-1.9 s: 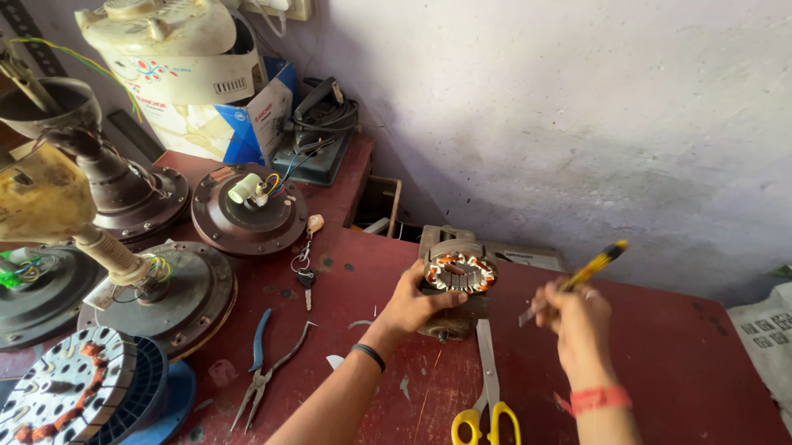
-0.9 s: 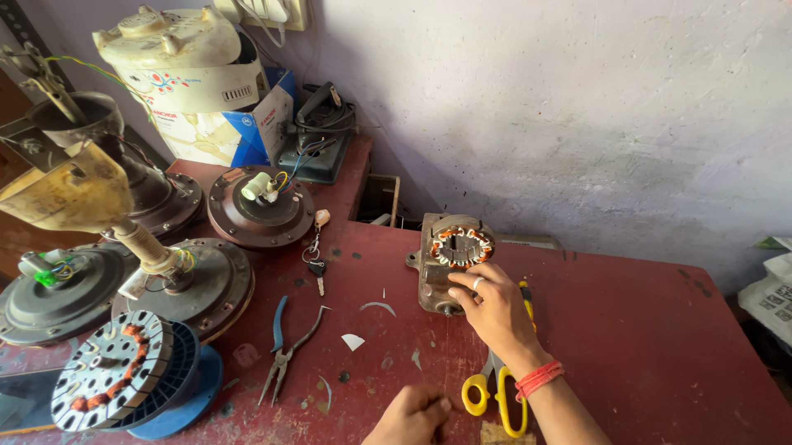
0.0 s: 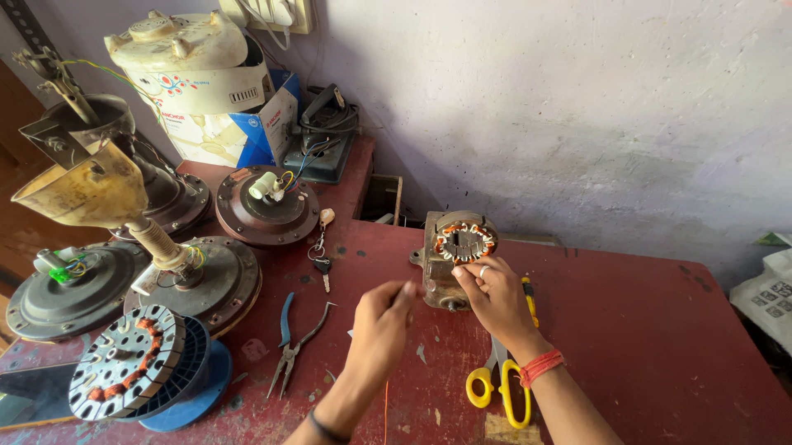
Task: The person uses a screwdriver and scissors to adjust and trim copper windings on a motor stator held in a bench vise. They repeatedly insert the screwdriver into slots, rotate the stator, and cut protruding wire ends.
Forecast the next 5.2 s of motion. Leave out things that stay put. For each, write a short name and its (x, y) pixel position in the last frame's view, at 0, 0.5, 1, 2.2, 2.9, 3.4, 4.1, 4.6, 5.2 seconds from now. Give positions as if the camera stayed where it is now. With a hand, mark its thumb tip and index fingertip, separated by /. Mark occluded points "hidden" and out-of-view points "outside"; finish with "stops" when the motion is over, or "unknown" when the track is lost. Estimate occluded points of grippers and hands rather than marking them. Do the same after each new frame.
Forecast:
thin copper wire strand: (415, 297) (435, 344) (430, 373) (461, 271) (449, 279) (443, 287) (444, 297) (450, 297) hidden
left hand: (412, 288)/(427, 300) (455, 261)/(463, 284) (454, 262)/(465, 283) (458, 264)/(475, 292) (443, 280)/(458, 307) (439, 289)/(454, 317) (436, 301)/(449, 333) (452, 322)/(437, 339) (469, 269)/(459, 232)
right hand: (457, 271)/(458, 271) (469, 265)/(470, 271) (507, 211)/(499, 226) (490, 197)/(469, 225) (465, 269)/(462, 246) (465, 271)/(458, 246) (468, 269)/(457, 246) (466, 267)/(458, 251) (537, 346)/(560, 335)

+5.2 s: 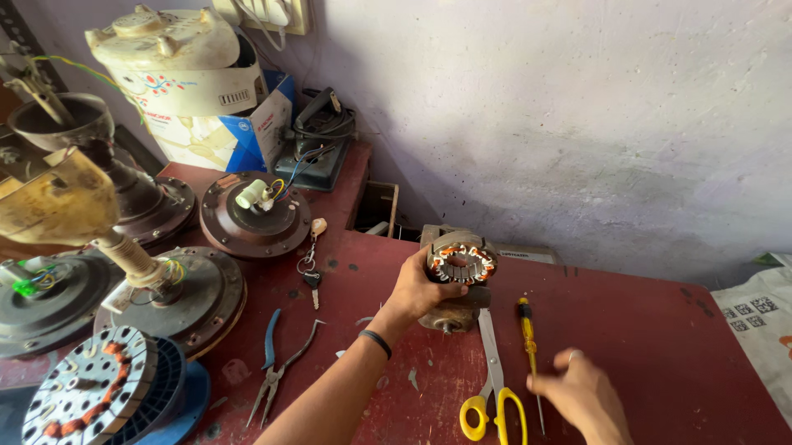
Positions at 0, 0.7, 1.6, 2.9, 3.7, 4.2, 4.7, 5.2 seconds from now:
yellow-handled screwdriver: (531, 354) (589, 328) (559, 309) (486, 352) (486, 352) (486, 365) (510, 374) (503, 357)
right hand: (534, 372)/(559, 359) (514, 318)/(513, 309) (493, 290)/(497, 290) (470, 301)/(477, 305) (471, 297)/(476, 300) (474, 303)/(479, 310) (476, 309)/(482, 313) (471, 300)/(478, 304)

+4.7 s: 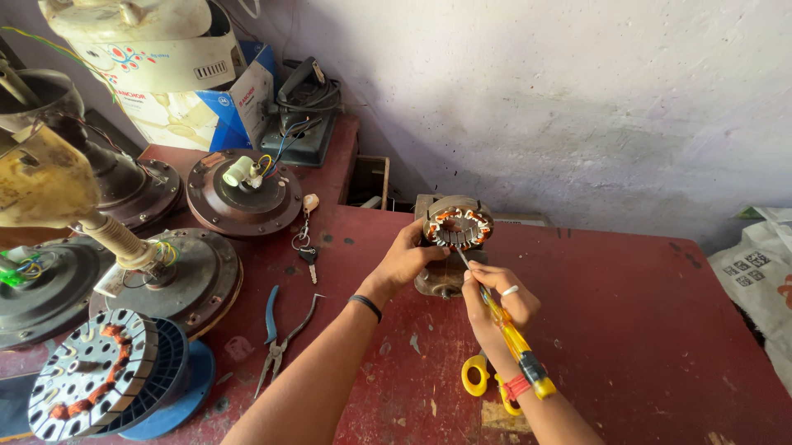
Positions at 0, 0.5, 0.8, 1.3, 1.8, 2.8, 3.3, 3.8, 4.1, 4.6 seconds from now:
yellow-handled screwdriver: (506, 325) (501, 314) (493, 321) (508, 302) (534, 283) (548, 325) (537, 312) stops
thin copper wire strand: hidden hidden hidden hidden hidden hidden (427, 357) (413, 367) (388, 382) (425, 344)
left hand: (446, 253)/(453, 226) (448, 252)/(453, 226) (450, 250)/(452, 226) (452, 252)/(451, 226) (450, 251)/(449, 225) (431, 290)/(416, 248) (412, 420)/(415, 418) outside (411, 290)/(424, 315) (447, 267)/(439, 278)
right hand: (469, 272)/(476, 275) (465, 264)/(472, 267) (462, 266)/(468, 269) (469, 258)/(476, 260) (481, 253)/(485, 259) (538, 335)/(555, 336) (451, 290)/(452, 261) (444, 279)/(444, 267) (452, 261)/(454, 259) (454, 252)/(460, 255)

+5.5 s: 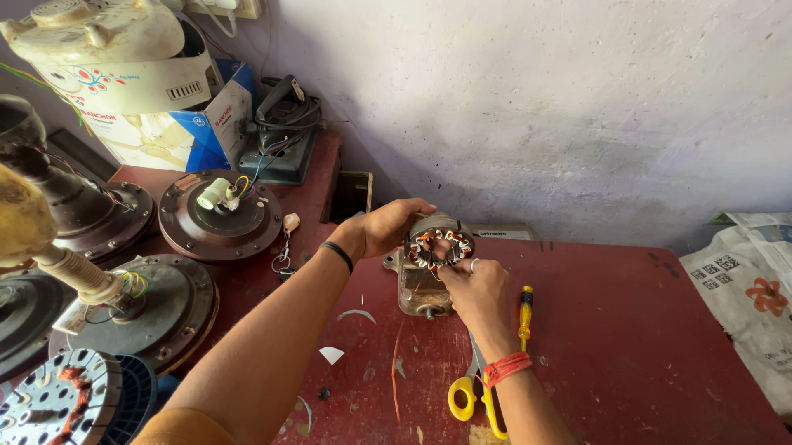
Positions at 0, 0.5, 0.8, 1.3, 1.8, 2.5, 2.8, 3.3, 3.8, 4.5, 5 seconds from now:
yellow-handled screwdriver: (523, 329) (523, 329) (523, 329) (523, 329) (523, 329) (523, 329) (523, 329) (523, 329) (522, 340) (516, 255) (491, 242)
thin copper wire strand: (397, 352) (401, 347) (410, 338) (430, 276) (431, 274) (435, 282) (432, 296) (431, 317) (429, 312) (429, 312) hidden
left hand: (433, 206)/(447, 230) (418, 209)/(429, 231) (416, 216)/(428, 232) (407, 213)/(434, 234) (403, 205)/(435, 236) (420, 269)/(432, 252) (446, 273)/(438, 249) (443, 274)/(438, 252) stops
right hand: (443, 268)/(451, 268) (443, 267)/(447, 277) (442, 267)/(447, 273) (446, 266)/(452, 275) (426, 281)/(431, 281) (432, 292)/(433, 293) (430, 303)/(433, 304) (431, 344)/(434, 346) (520, 367)/(525, 369) (464, 264)/(471, 257) (454, 257)/(464, 256)

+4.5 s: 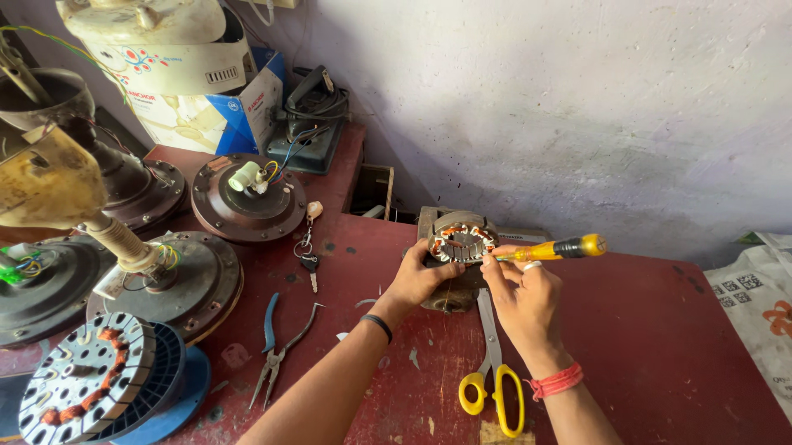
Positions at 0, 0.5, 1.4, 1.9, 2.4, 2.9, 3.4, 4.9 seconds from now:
yellow-handled screwdriver: (542, 252) (518, 238) (534, 246) (629, 286) (504, 166) (474, 161) (472, 168) (516, 329)
right hand: (486, 260)/(493, 254) (477, 253)/(486, 252) (486, 256)/(493, 254) (569, 259)/(572, 260) (476, 197)/(480, 198) (458, 199)/(467, 199) (458, 206)/(463, 205) (481, 285)/(486, 275)

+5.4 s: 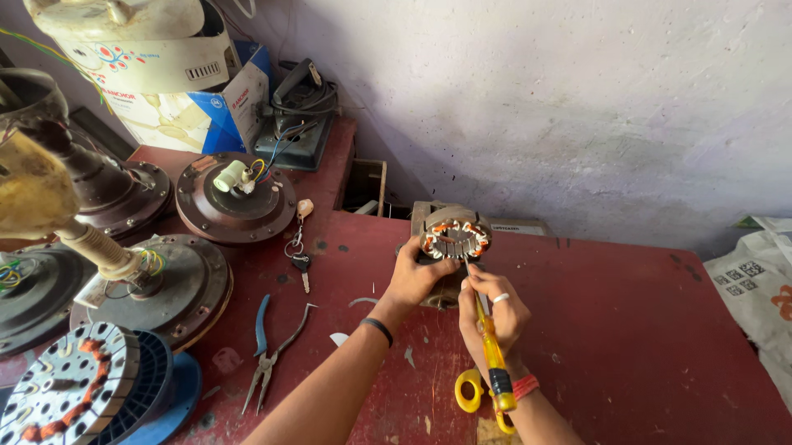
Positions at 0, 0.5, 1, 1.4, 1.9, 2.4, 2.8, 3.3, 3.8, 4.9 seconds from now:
yellow-handled screwdriver: (489, 336) (484, 334) (481, 331) (479, 324) (525, 383) (532, 331) (516, 322) hidden hidden (532, 351)
thin copper wire strand: hidden hidden hidden hidden hidden (443, 314) (443, 314) (430, 393) (400, 330) (417, 370)
left hand: (455, 263)/(448, 244) (456, 263)/(450, 245) (455, 259)/(448, 243) (454, 261)/(450, 242) (457, 262)/(451, 240) (440, 319)/(414, 266) (416, 390)/(428, 383) (423, 409)/(438, 409) (397, 314)/(410, 341) (436, 258)/(448, 288)
right hand: (466, 279)/(473, 281) (462, 279)/(471, 282) (461, 274)/(466, 275) (460, 269)/(466, 271) (489, 309)/(493, 309) (525, 342)/(535, 337) (507, 326)/(514, 314) (443, 290)/(441, 275) (449, 276)/(448, 275) (464, 263)/(468, 257)

